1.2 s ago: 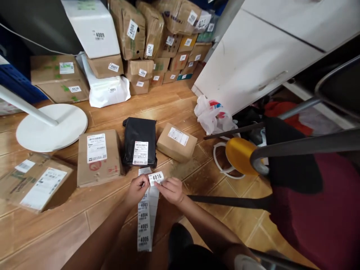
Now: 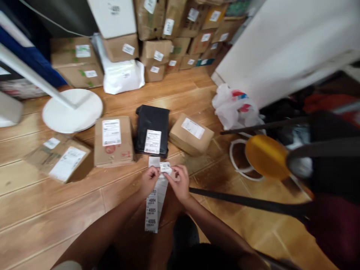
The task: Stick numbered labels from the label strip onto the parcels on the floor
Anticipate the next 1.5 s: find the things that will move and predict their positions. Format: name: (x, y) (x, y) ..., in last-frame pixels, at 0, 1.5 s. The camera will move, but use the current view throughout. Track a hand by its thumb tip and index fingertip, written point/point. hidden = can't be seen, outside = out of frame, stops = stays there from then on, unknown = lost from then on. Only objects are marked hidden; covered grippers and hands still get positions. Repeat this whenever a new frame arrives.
long strip of numbered labels: (155, 197) (130, 212)
left hand: (162, 172)/(157, 177) (92, 201)/(89, 208)
right hand: (168, 174)/(170, 169) (100, 200)/(107, 189)

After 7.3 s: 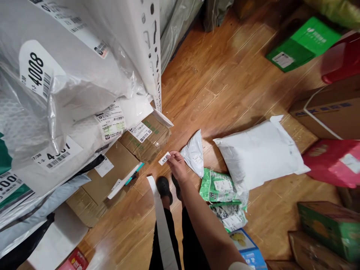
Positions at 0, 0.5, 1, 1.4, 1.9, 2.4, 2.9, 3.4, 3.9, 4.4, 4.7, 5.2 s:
right hand: (167, 157)/(169, 155) (158, 154)/(163, 153) outside unknown

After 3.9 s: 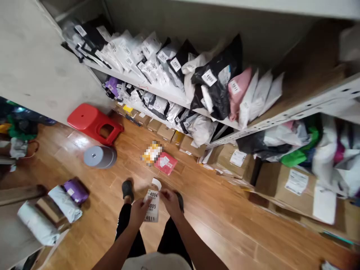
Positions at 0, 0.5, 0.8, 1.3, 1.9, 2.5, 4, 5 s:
long strip of numbered labels: (152, 206) (141, 171) (141, 172) (143, 180) (142, 179) (145, 178) (145, 178) (142, 177)
white sticker numbered 4004: (153, 194) (142, 166) (142, 168) (146, 168) (149, 163) hidden hidden hidden
white sticker numbered 4005: (152, 206) (141, 171) (141, 173) (144, 174) (144, 170) (144, 166) (145, 167) (176, 168)
left hand: (152, 197)/(150, 206) (140, 171)/(142, 171) (140, 172)/(142, 172) (140, 179)/(139, 179) (139, 177)/(138, 176) (144, 168)/(145, 167) (145, 167)/(145, 168) (143, 168)/(142, 168)
right hand: (159, 192)/(159, 194) (145, 164)/(146, 165) (144, 166)/(145, 167) (148, 168)/(149, 169) (150, 164)/(151, 164) (146, 167)/(146, 166) (146, 167)/(147, 167) (175, 169)/(176, 169)

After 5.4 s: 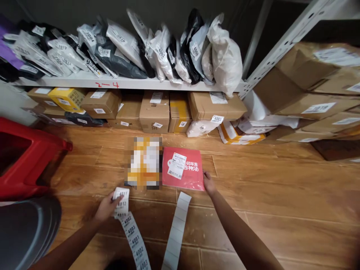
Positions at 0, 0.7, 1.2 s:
long strip of numbered labels: (132, 232) (144, 210) (127, 215)
flat black-and-white box with yellow tape: (145, 162) (147, 162) (137, 175)
left hand: (124, 195)/(122, 197) (135, 174)/(139, 176) (114, 194)/(119, 188)
right hand: (200, 170)/(199, 172) (149, 186)/(157, 176) unknown

